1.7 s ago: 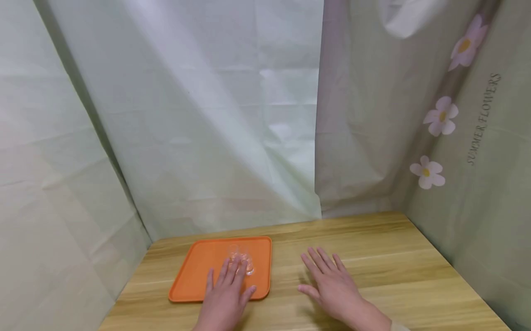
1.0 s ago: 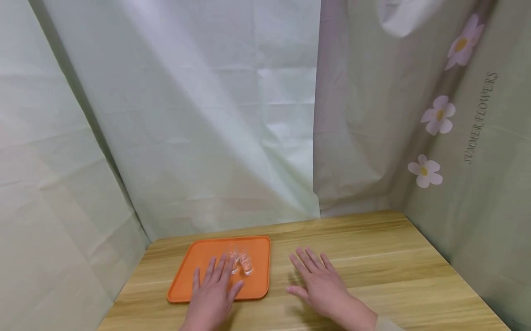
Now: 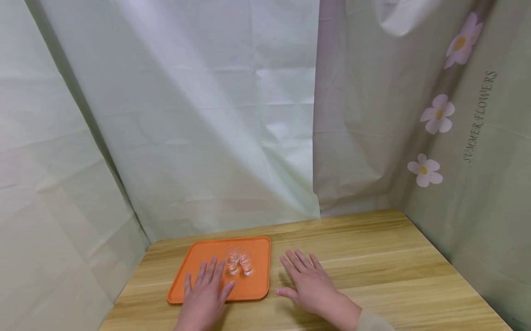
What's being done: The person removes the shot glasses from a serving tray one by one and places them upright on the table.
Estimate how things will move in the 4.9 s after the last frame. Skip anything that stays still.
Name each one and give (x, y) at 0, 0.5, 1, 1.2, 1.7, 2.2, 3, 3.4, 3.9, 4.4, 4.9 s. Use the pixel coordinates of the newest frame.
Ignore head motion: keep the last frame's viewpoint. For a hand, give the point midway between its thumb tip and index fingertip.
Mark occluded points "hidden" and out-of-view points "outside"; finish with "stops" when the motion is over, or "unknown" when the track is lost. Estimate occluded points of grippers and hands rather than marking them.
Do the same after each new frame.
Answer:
left hand: (220, 272) (212, 275) (206, 274) (203, 276) (196, 276) (191, 277) unknown

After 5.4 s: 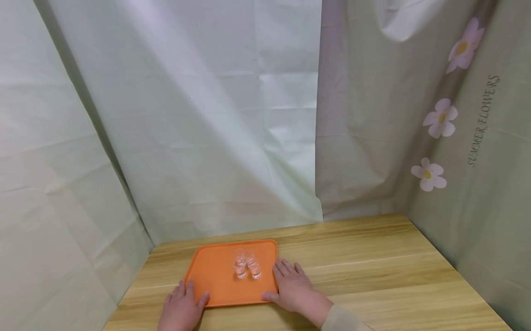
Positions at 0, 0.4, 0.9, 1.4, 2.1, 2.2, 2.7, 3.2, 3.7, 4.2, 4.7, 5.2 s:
orange serving tray: (231, 272) (235, 273) (240, 272) (246, 271) (256, 272) (258, 272) (265, 273) (271, 273) (278, 274) stops
clear shot glass: (256, 270) (258, 271) (263, 270) (269, 269) (280, 269) (282, 269) (289, 270) (295, 270) (302, 271) stops
clear shot glass: (251, 261) (254, 261) (259, 260) (264, 259) (274, 259) (275, 259) (282, 260) (288, 261) (294, 261) stops
clear shot glass: (241, 270) (243, 271) (248, 270) (254, 269) (264, 269) (266, 269) (274, 271) (279, 270) (286, 271) stops
right hand: (258, 282) (262, 282) (267, 281) (273, 280) (285, 280) (287, 281) unknown

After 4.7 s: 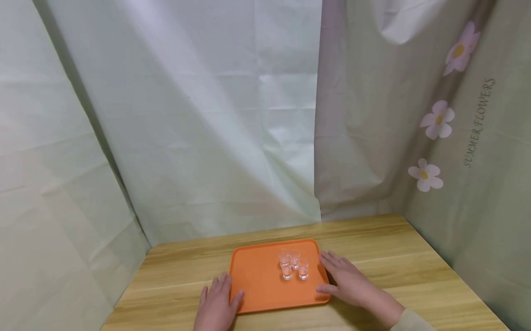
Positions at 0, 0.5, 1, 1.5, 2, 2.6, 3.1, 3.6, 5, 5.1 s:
clear shot glass: (303, 271) (303, 271) (303, 271) (303, 271) (303, 271) (303, 270) (303, 270) (310, 267) (337, 248) (338, 248)
right hand: (309, 274) (305, 268) (300, 268) (298, 264) (295, 266) (292, 269) (293, 271) (299, 265) (327, 243) (328, 243)

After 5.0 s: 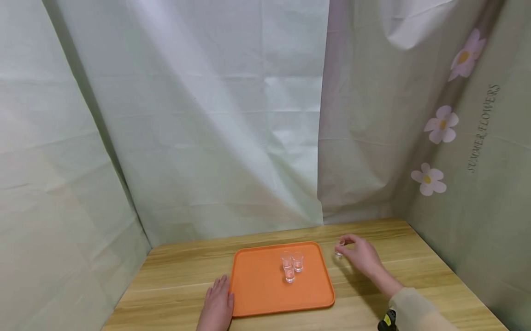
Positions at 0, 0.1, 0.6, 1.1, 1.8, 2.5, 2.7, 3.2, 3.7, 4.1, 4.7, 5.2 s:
right hand: (330, 246) (331, 246) (334, 247) (335, 247) (321, 239) (300, 250) (295, 252) (290, 255) (288, 259) stops

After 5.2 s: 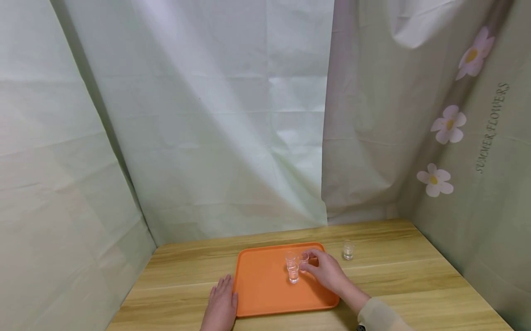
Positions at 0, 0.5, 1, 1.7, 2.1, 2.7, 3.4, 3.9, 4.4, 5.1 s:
clear shot glass: (304, 262) (311, 259) (325, 256) (346, 257) (355, 256) (364, 254) (362, 251) stops
right hand: (292, 263) (300, 259) (312, 253) (333, 255) (343, 253) (352, 250) (351, 249) (351, 247) stops

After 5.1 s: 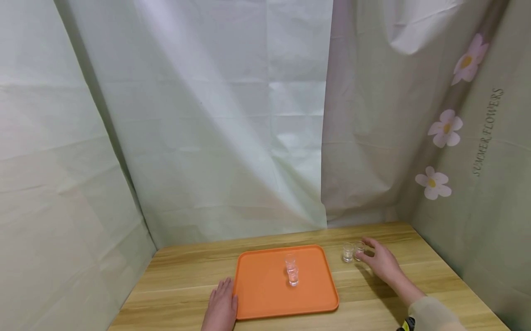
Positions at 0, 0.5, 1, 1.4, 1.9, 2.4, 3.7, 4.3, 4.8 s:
right hand: (351, 247) (347, 243) (336, 244) (326, 246) (309, 252) (295, 262) (284, 277) stops

